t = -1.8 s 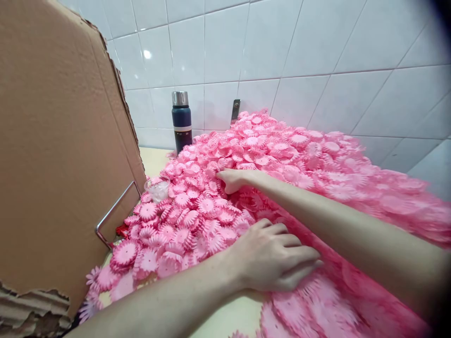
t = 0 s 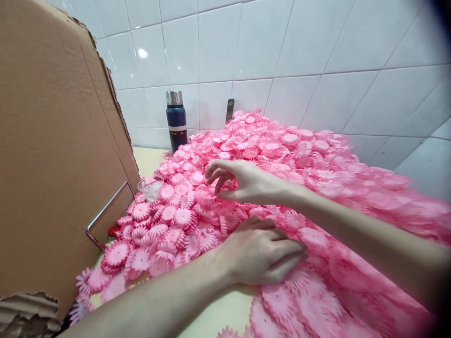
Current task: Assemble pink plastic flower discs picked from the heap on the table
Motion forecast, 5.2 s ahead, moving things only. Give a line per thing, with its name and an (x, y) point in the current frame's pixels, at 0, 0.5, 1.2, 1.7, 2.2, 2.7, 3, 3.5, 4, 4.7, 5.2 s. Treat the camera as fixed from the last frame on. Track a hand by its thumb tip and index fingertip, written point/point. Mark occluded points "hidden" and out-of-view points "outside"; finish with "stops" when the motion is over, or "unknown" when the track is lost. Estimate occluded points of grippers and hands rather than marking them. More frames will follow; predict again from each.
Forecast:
stack of pink plastic flower discs: hidden hidden (254, 203) (261, 193) (267, 195) (269, 196) (269, 198) (270, 199) (267, 196) (272, 200) (267, 198)
left hand: (307, 260)/(305, 251) (304, 258)/(307, 250) (278, 216)/(263, 196) (267, 204)/(262, 182) (267, 205)/(262, 183) (265, 206)/(266, 182) (265, 207)/(268, 184) (268, 209)/(272, 186) (264, 206)/(265, 182) (266, 211)/(276, 186) (265, 208)/(269, 185)
right hand: (223, 192)/(207, 181) (217, 209)/(212, 204) (269, 176)/(268, 173) (285, 189)/(278, 187) (283, 203)/(274, 204) (284, 198)/(275, 204) (285, 203)/(277, 204) (281, 201)/(280, 208) (280, 196)/(286, 204) (283, 201)/(286, 211) (280, 197)/(289, 205)

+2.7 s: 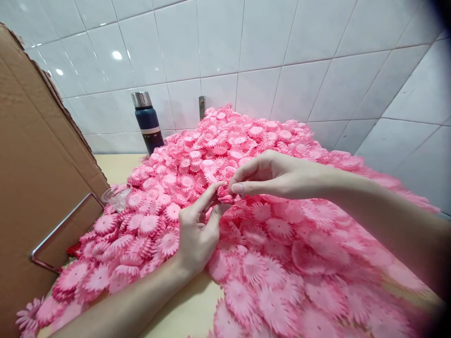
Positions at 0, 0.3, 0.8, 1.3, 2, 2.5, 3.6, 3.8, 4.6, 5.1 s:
stack of pink plastic flower discs: (225, 194) (226, 196) (227, 197) (224, 194) (229, 198) (224, 197) (220, 192) (202, 185) (219, 193) (221, 194)
left hand: (225, 205)/(223, 181) (225, 206)/(225, 182) (227, 208)/(228, 184) (224, 205)/(222, 181) (227, 210)/(231, 184) (224, 207)/(225, 183) (221, 203)/(217, 179) (210, 192)/(203, 174) (222, 203)/(222, 179) (223, 204)/(223, 179)
right hand: (235, 196)/(233, 201) (236, 200)/(235, 202) (234, 199)/(237, 205) (235, 193)/(241, 201) (238, 198)/(242, 208) (237, 194)/(245, 201) (229, 194)/(244, 198) (231, 189)/(248, 191) (228, 194)/(230, 203) (229, 194)/(224, 198)

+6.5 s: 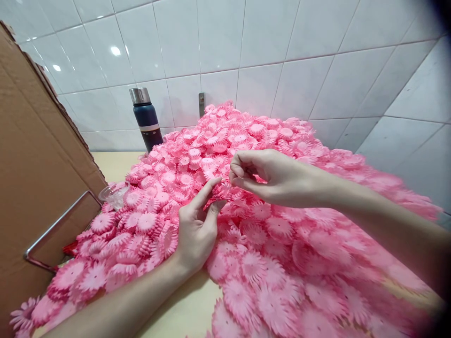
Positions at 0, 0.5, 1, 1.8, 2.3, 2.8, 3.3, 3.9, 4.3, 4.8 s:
stack of pink plastic flower discs: (221, 192) (220, 193) (221, 193) (222, 194) (217, 188) (227, 198) stops
left hand: (222, 201)/(219, 177) (224, 203)/(223, 176) (223, 203)/(221, 177) (226, 203)/(226, 180) (222, 196)/(213, 175) (230, 206)/(230, 181) (232, 209)/(233, 182) (231, 209)/(232, 181) stops
right hand: (239, 187)/(247, 184) (235, 193)/(237, 188) (240, 186)/(240, 186) (230, 192)/(242, 200) (251, 146)/(255, 151) (237, 199)/(235, 202) (235, 196)/(235, 202) (234, 197)/(236, 204) (237, 196)/(241, 203) (237, 193)/(243, 200)

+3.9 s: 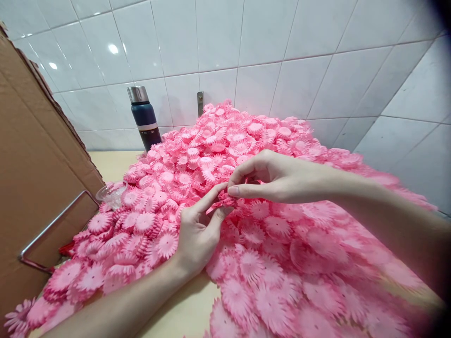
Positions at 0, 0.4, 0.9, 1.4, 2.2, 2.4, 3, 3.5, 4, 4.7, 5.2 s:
left hand: (230, 208)/(230, 181) (230, 207)/(229, 180) (227, 207)/(227, 181) (229, 209)/(229, 183) (223, 204)/(223, 181) (222, 204)/(221, 180) (227, 205)/(225, 182) stops
right hand: (232, 197)/(235, 203) (235, 195)/(239, 203) (235, 192)/(241, 199) (234, 194)/(237, 202) (241, 186)/(248, 192) (243, 183)/(251, 189) (233, 196)/(252, 197) (244, 158)/(247, 152) (232, 194)/(235, 190) (239, 193)/(242, 190) (235, 188)/(234, 194)

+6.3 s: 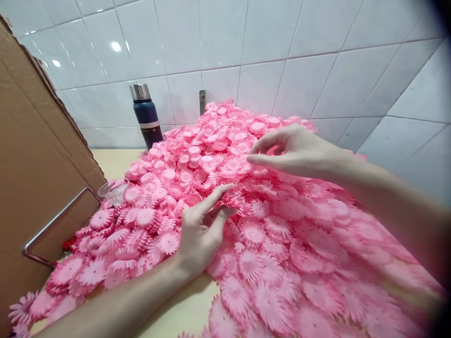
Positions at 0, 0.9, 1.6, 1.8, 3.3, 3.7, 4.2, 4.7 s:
right hand: (250, 162)/(253, 166) (240, 195)/(243, 188) (237, 195)/(240, 195) (239, 193)/(243, 187) (237, 196)/(234, 194) (243, 189)/(245, 184) (236, 196)/(235, 191) (237, 196)/(234, 193)

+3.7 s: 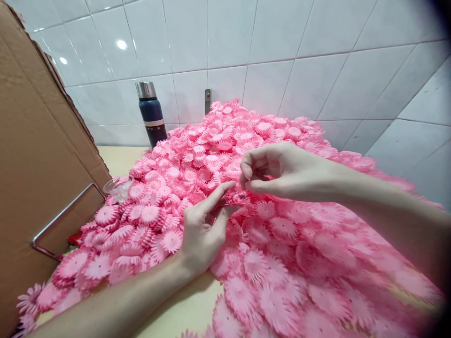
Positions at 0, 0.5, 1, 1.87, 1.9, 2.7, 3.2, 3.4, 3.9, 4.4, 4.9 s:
right hand: (249, 189)/(252, 184) (244, 196)/(242, 191) (244, 196)/(241, 193) (251, 183)/(246, 187) (250, 183)/(244, 188) (276, 134)/(281, 130) (253, 187)/(254, 187) (250, 213)/(254, 203) (249, 199)/(245, 200) (249, 202)/(241, 200) (247, 200)/(243, 195)

